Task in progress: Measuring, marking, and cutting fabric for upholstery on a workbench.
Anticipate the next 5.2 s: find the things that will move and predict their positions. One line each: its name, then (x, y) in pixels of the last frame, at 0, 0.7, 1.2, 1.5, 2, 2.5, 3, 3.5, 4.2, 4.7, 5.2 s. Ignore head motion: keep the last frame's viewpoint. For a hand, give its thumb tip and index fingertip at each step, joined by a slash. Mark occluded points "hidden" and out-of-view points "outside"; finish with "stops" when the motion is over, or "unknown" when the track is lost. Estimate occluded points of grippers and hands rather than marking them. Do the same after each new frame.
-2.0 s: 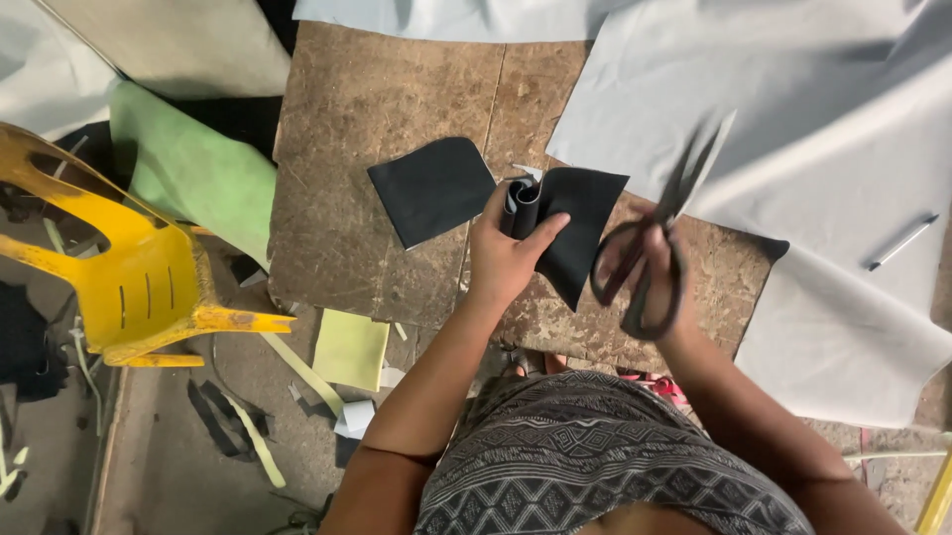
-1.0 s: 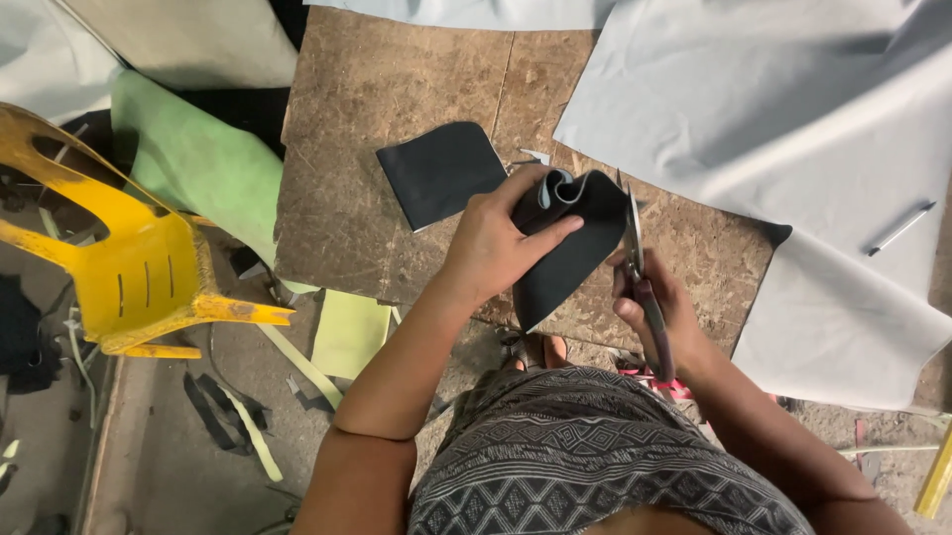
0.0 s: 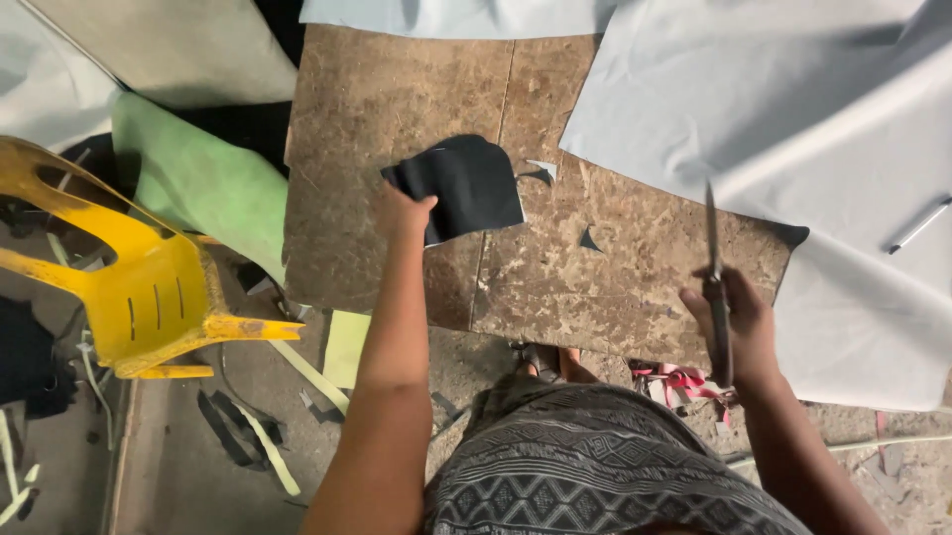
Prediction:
large dark-handled scissors: (716, 282) (895, 237) outside outside stops
black fabric piece: (464, 189) (814, 237) outside outside hidden hidden hidden hidden hidden hidden hidden
black fabric piece: (443, 175) (809, 260) outside outside hidden hidden hidden hidden hidden hidden hidden
long yellow ruler: outside outside outside outside outside outside outside (945, 158) (820, 263) (832, 266) (864, 249)
white pen with black cap: (921, 226) (921, 226) (921, 226) (921, 226) outside outside outside hidden hidden hidden (878, 249)
large light grey fabric sheet: (788, 111) (788, 111) (788, 111) (805, 72) (822, 114) (740, 120) (711, 117) (730, 144) (728, 154) (713, 166) (713, 166)
left hand: (436, 194)/(388, 180) (756, 287)/(768, 254) (758, 228)/(782, 198) (767, 229)/(787, 219) (818, 304)/(811, 314) (614, 51)/(600, 68) (524, 10)/(516, 22) (590, 204)/(558, 181) (551, 246)/(535, 236) (534, 245)/(524, 232) (543, 234)/(529, 213)
right hand: (678, 292)/(690, 278) (842, 242)/(872, 234) outside outside outside outside (950, 346)/outside outside (947, 327)/outside (907, 303)/(921, 274) (860, 230)/(830, 233)

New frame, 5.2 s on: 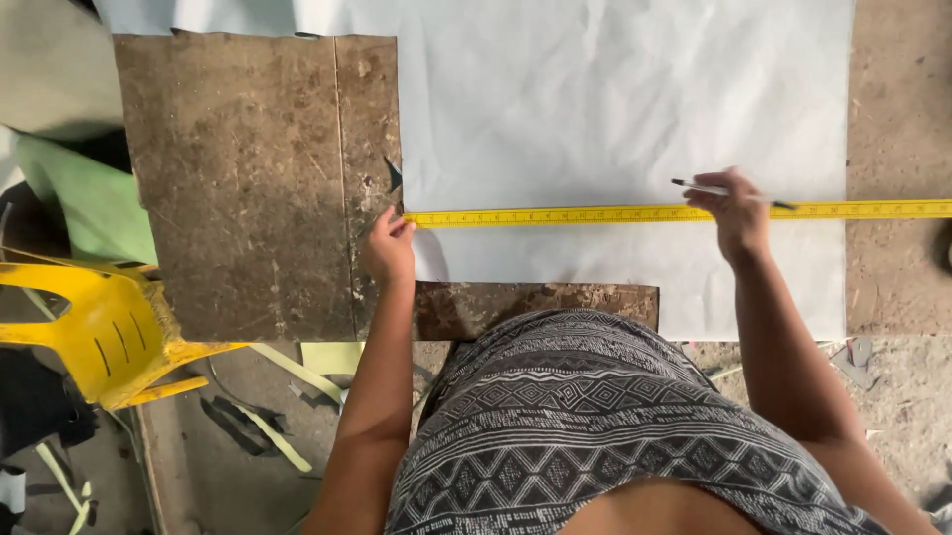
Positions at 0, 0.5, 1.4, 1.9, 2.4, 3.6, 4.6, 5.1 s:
long yellow ruler: (684, 214) (651, 213) (677, 210) (677, 211) (642, 195) (652, 113) (668, 126) (670, 110)
white pen with black cap: (732, 193) (709, 197) (697, 168) (684, 196) (742, 216) (691, 110) (684, 117) (721, 145)
left hand: (413, 226)/(393, 207) (415, 224)/(394, 205) (413, 224)/(393, 206) (413, 225)/(394, 207) (414, 204)/(402, 185) (406, 145)/(377, 126) (407, 145)/(370, 128) (409, 84)/(378, 61)
right hand: (724, 169)/(699, 174) (668, 193)/(673, 185) (699, 167)/(687, 160) (655, 177)/(654, 198) (721, 214)/(722, 195) (662, 117)/(654, 114) (658, 125)/(650, 124) (693, 159)/(711, 140)

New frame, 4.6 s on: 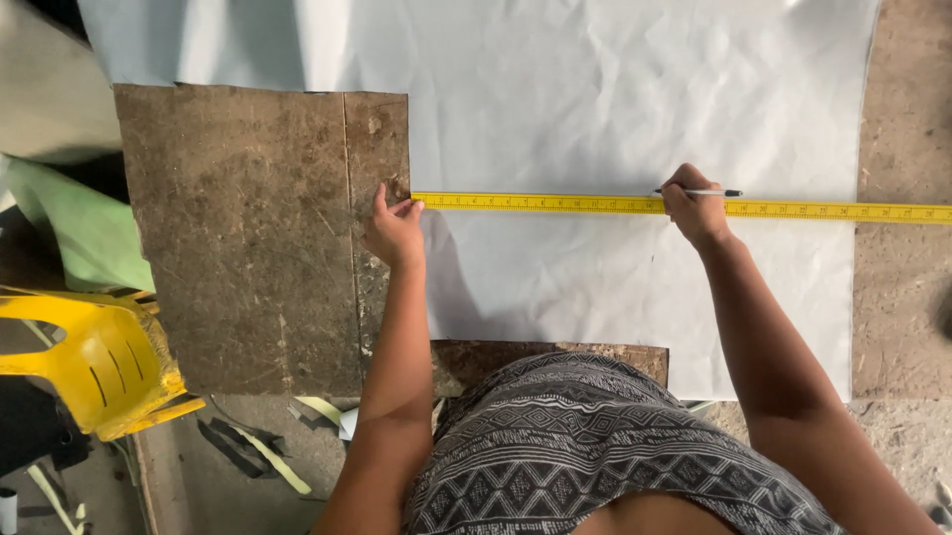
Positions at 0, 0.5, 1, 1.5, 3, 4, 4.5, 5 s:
long yellow ruler: (684, 207) (692, 210) (638, 396) (632, 389) (628, 361) (632, 347) (634, 364) (646, 386)
white pen with black cap: (699, 192) (740, 236) (652, 497) (648, 483) (713, 267) (705, 189) (656, 312) (735, 452)
left hand: (419, 204)/(381, 188) (423, 152)/(392, 130) (652, 282)/(660, 240) (643, 301)/(647, 239) (632, 309)/(638, 245) (633, 302)/(638, 240) (636, 304)/(641, 242) (503, 290)/(456, 244)
right hand: (671, 193)/(662, 190) (709, 240)/(728, 225) (627, 446)/(635, 458) (620, 434)/(632, 449) (683, 242)/(678, 247) (682, 182)/(680, 182) (646, 296)/(648, 297) (741, 438)/(742, 458)

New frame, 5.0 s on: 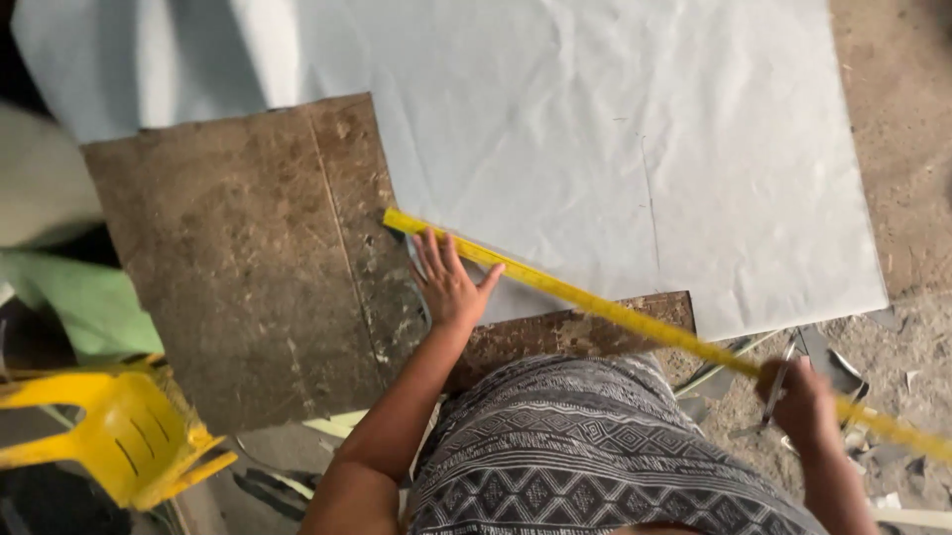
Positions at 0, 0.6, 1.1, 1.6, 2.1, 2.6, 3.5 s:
long yellow ruler: (669, 334) (630, 240) (582, 253) (580, 250) (629, 215) (590, 131) (561, 126)
white pen with black cap: (776, 386) (767, 204) (711, 168) (450, 241) (767, 188) (741, 99) (686, 130)
left hand: (502, 266)/(445, 230) (465, 259)/(402, 257) (470, 256)/(406, 253) (472, 258)/(405, 260) (466, 242)/(401, 242) (450, 176)/(385, 180) (451, 177)/(386, 179)
right hand: (779, 370)/(785, 391) (737, 221)/(739, 201) (678, 170)/(674, 170) (441, 245)/(441, 246) (759, 195)/(755, 200) (716, 120)/(715, 103) (648, 133)/(642, 132)

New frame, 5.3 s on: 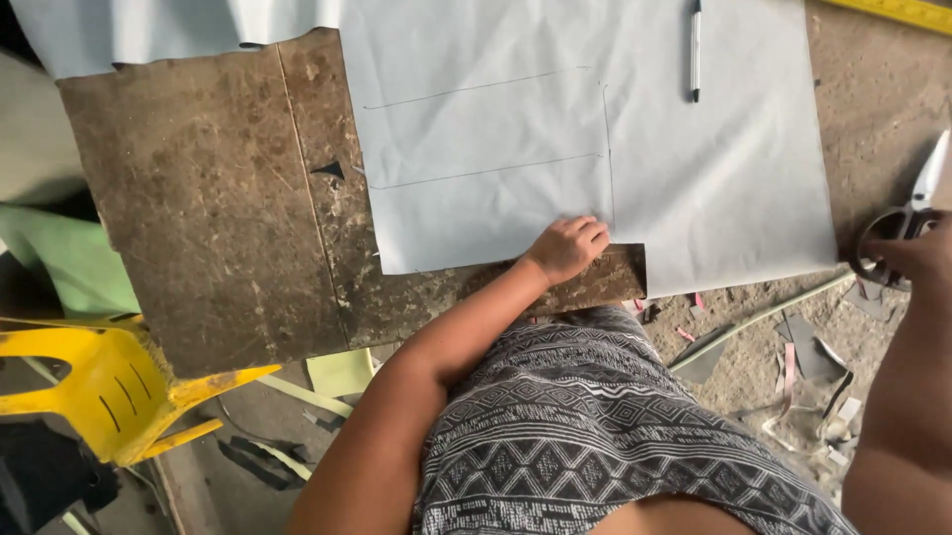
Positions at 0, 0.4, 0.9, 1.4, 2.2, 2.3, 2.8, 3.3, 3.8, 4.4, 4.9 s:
large dark-handled scissors: (910, 217) (686, 328) (636, 281) (628, 264) (615, 191) (612, 185) (608, 147) (593, 146) (582, 121) (612, 81) (578, 92)
left hand: (606, 234)/(602, 240) (602, 235)/(601, 240) (604, 233)/(604, 241) (606, 243)/(603, 245) (594, 248)/(596, 252) (594, 247)/(593, 252) (587, 257)/(588, 259) (574, 264)/(571, 262) (569, 262)/(572, 256) (573, 119)/(570, 132) (565, 133)/(565, 138)
right hand: (866, 253)/(929, 220) (676, 324)/(665, 341) (622, 280)/(622, 307) (621, 247)/(616, 268) (605, 187)/(611, 221) (601, 173)/(607, 212) (605, 127)/(610, 166) (586, 126)/(591, 160) (577, 103)/(574, 148) (595, 99)/(649, 112) (581, 108)/(599, 106)

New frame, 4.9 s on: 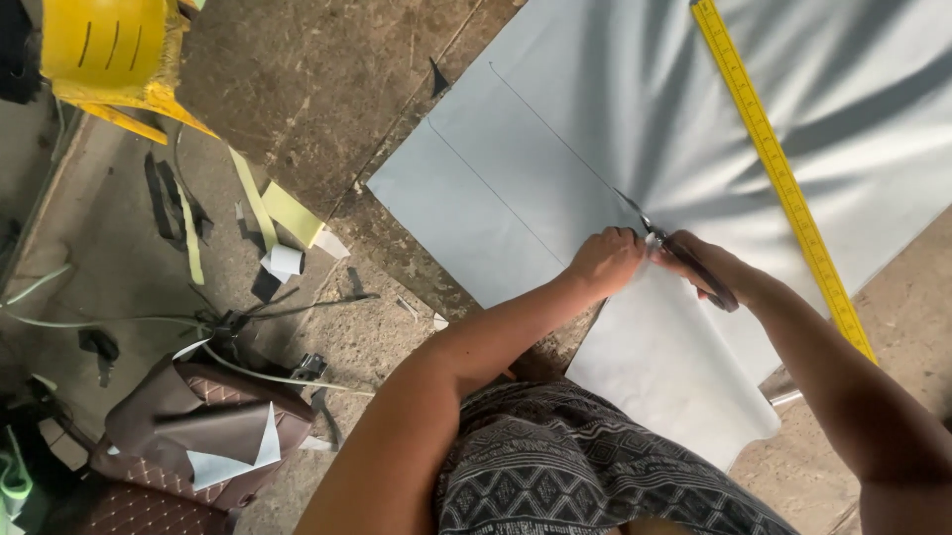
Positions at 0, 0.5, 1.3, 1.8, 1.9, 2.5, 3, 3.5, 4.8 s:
large dark-handled scissors: (669, 245) (625, 220) (540, 143) (488, 100) (486, 100) (606, 78) (520, 348) (468, 301) (434, 285)
rectangular grey fabric piece: hidden hidden (479, 196) (474, 200) (472, 203) (500, 169) (513, 143) (506, 144) (470, 177)
left hand: (629, 251)/(625, 253) (612, 260)/(611, 260) (585, 286)/(581, 289) (579, 299)/(581, 298) (572, 307)/(574, 305) (546, 320)/(545, 312) (475, 264)/(483, 230) (472, 246)/(478, 242) (420, 285)/(426, 283)
right hand: (659, 253)/(670, 263) (608, 228)/(623, 235) (519, 148)/(545, 164) (457, 102)/(493, 121) (456, 99)/(492, 119) (589, 100)/(618, 77) (510, 344)/(504, 352) (457, 291)/(452, 312) (418, 260)/(413, 286)

